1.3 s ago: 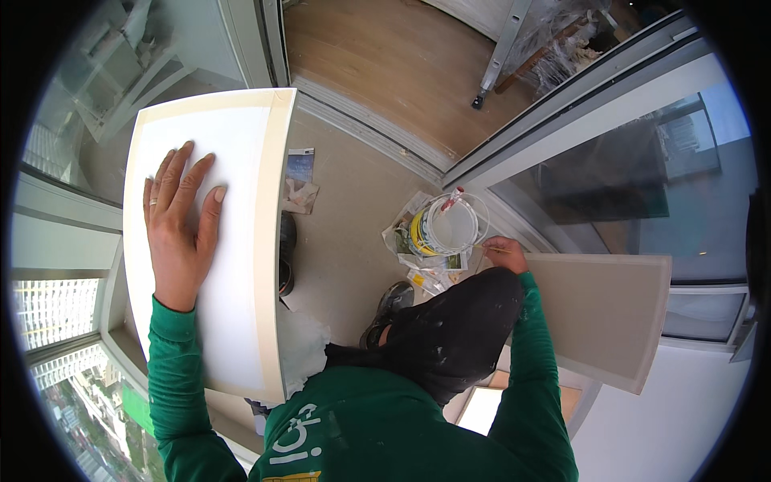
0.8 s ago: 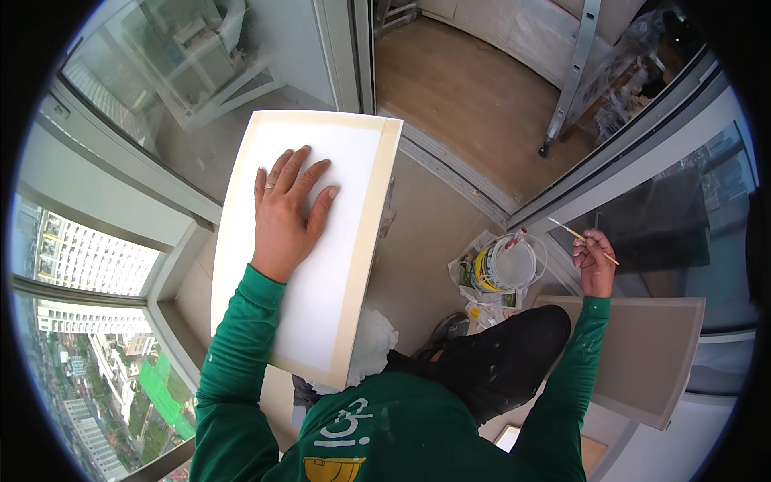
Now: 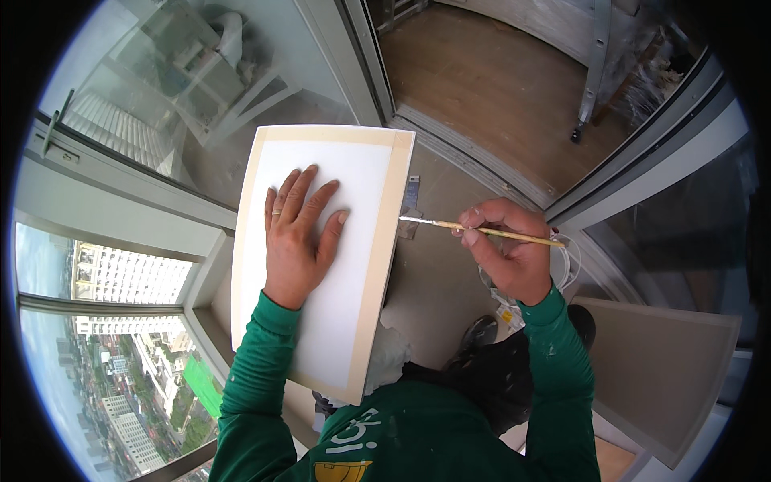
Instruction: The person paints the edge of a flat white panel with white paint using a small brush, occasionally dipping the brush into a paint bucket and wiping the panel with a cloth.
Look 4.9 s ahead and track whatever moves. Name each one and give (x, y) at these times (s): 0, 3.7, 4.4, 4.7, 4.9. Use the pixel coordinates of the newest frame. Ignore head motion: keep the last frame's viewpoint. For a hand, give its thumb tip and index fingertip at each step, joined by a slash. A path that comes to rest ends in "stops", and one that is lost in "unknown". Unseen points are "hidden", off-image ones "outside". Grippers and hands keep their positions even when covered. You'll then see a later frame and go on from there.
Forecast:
small wooden paintbrush: (482, 230) (494, 200) (489, 210) (495, 199) (493, 198)
right hand: (469, 232)/(472, 223) (479, 201)/(482, 189) (474, 208)/(476, 197) (479, 199)/(482, 187) (477, 198)/(480, 186)

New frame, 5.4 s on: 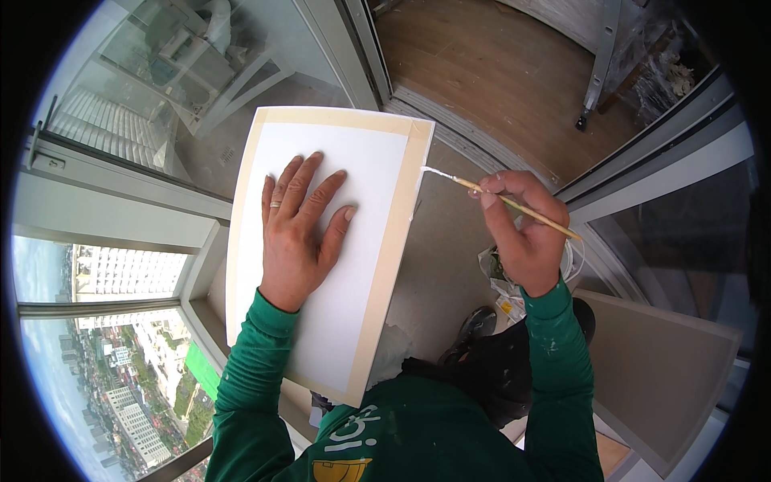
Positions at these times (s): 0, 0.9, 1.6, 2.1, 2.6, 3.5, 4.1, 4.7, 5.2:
small wooden paintbrush: (502, 199) (498, 218) (497, 227) (496, 226) (499, 226) (503, 199) (505, 198) (505, 194) (497, 213)
right hand: (485, 198)/(489, 185) (484, 217)/(483, 208) (482, 225)/(482, 219) (480, 227)/(480, 220) (481, 225)/(482, 218) (485, 197)/(492, 184) (484, 196)/(489, 183) (485, 192)/(489, 179) (479, 210)/(481, 203)

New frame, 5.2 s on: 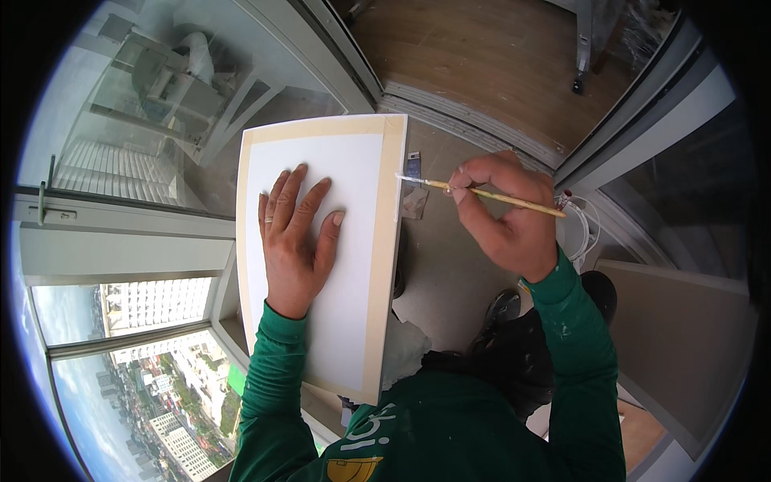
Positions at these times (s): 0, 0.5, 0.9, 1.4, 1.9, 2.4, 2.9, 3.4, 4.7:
white panel with taped border: (319, 251) (319, 251) (319, 251) (317, 248) (318, 245) (308, 252) (294, 260) stops
small wooden paintbrush: (481, 193) (480, 211) (477, 225) (498, 162) (302, 241) (249, 234) (239, 254) (242, 255) (257, 253)
right hand: (462, 193)/(461, 185) (462, 214)/(459, 205) (458, 231)/(455, 223) (480, 165)/(479, 150) (296, 256)/(293, 227) (259, 290)/(263, 251) (305, 327)/(279, 274) (358, 192)/(354, 139) (360, 170)/(348, 116)

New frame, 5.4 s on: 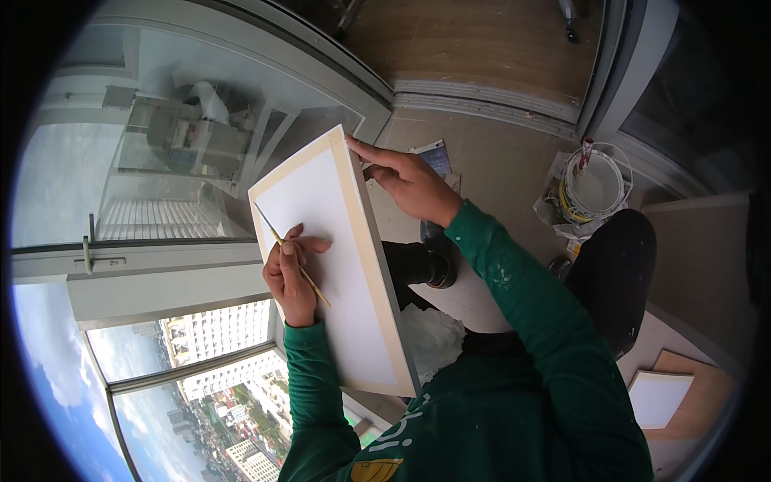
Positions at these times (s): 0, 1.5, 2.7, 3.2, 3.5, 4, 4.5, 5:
white panel with taped border: (325, 260) (326, 265) (334, 278) (357, 257) (370, 250) (352, 259) (341, 263) (329, 274)
small wooden paintbrush: (292, 254) (293, 255) (303, 237) (336, 206) (359, 200) (324, 223) (305, 236) (637, 147)
left hand: (281, 241)/(300, 262) (284, 240)/(301, 262) (291, 223)/(320, 231) (319, 193)/(355, 203) (340, 186)/(378, 197) (307, 214)/(337, 211) (287, 233)/(310, 212) (307, 246)/(310, 248)
right hand: (374, 175)/(346, 138) (403, 234)/(362, 208) (623, 278)/(615, 272) (668, 193)/(666, 184) (437, 205)/(375, 194) (343, 236)/(293, 224) (311, 246)/(280, 228) (628, 146)/(627, 142)

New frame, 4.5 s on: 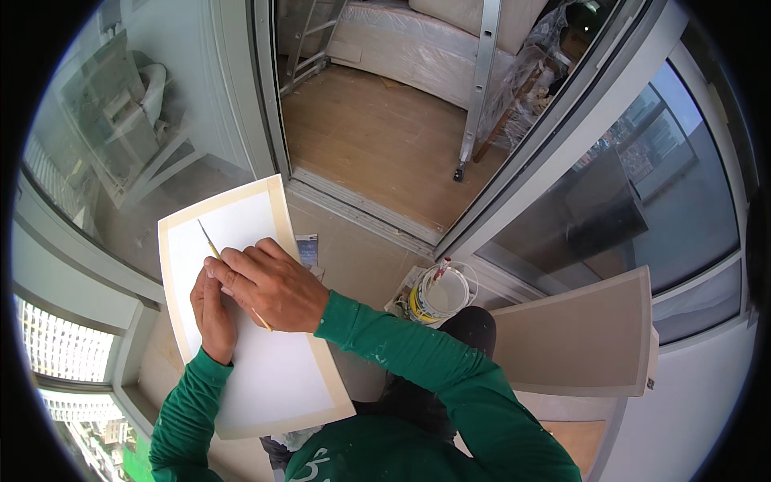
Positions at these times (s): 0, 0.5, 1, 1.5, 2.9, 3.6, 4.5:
white panel with taped border: (247, 313) (226, 322) (230, 326) (243, 315) (239, 317) (240, 315) hidden
small wooden paintbrush: (234, 276) (490, 266) hidden hidden (487, 324) (397, 235) (365, 266)
left hand: (206, 267)/(230, 257) (214, 288)/(213, 291) (210, 288)/(209, 291) (226, 286)/(222, 289) (255, 286)/(246, 283) (265, 293)/(253, 283) unknown
right hand: (234, 287)/(214, 259) (483, 265)/(483, 262) (433, 294)/(436, 295) (432, 296)/(437, 297) (489, 320)/(486, 317) (403, 235)/(399, 226) (352, 273)/(350, 268)

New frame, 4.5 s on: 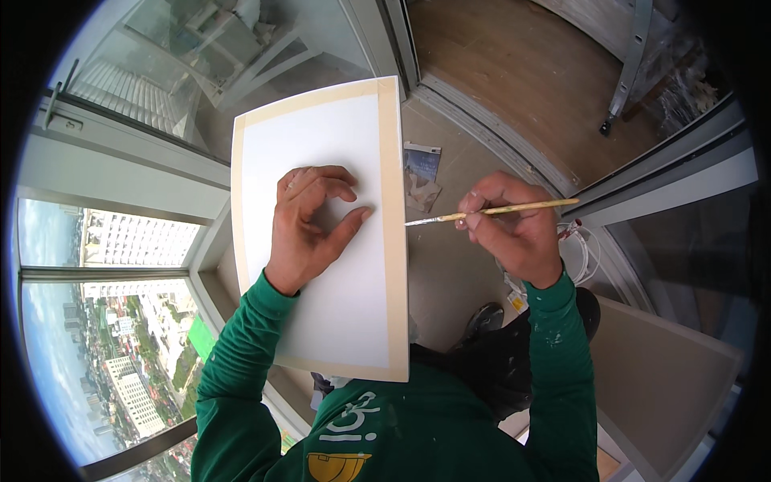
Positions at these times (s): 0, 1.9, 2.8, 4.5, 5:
small wooden paintbrush: (492, 211) (489, 183) (486, 193) (485, 202) (489, 197)
right hand: (473, 215)/(471, 209) (463, 182)/(467, 175) (461, 191)/(465, 187) (463, 202)/(466, 200) (467, 202)/(467, 198)

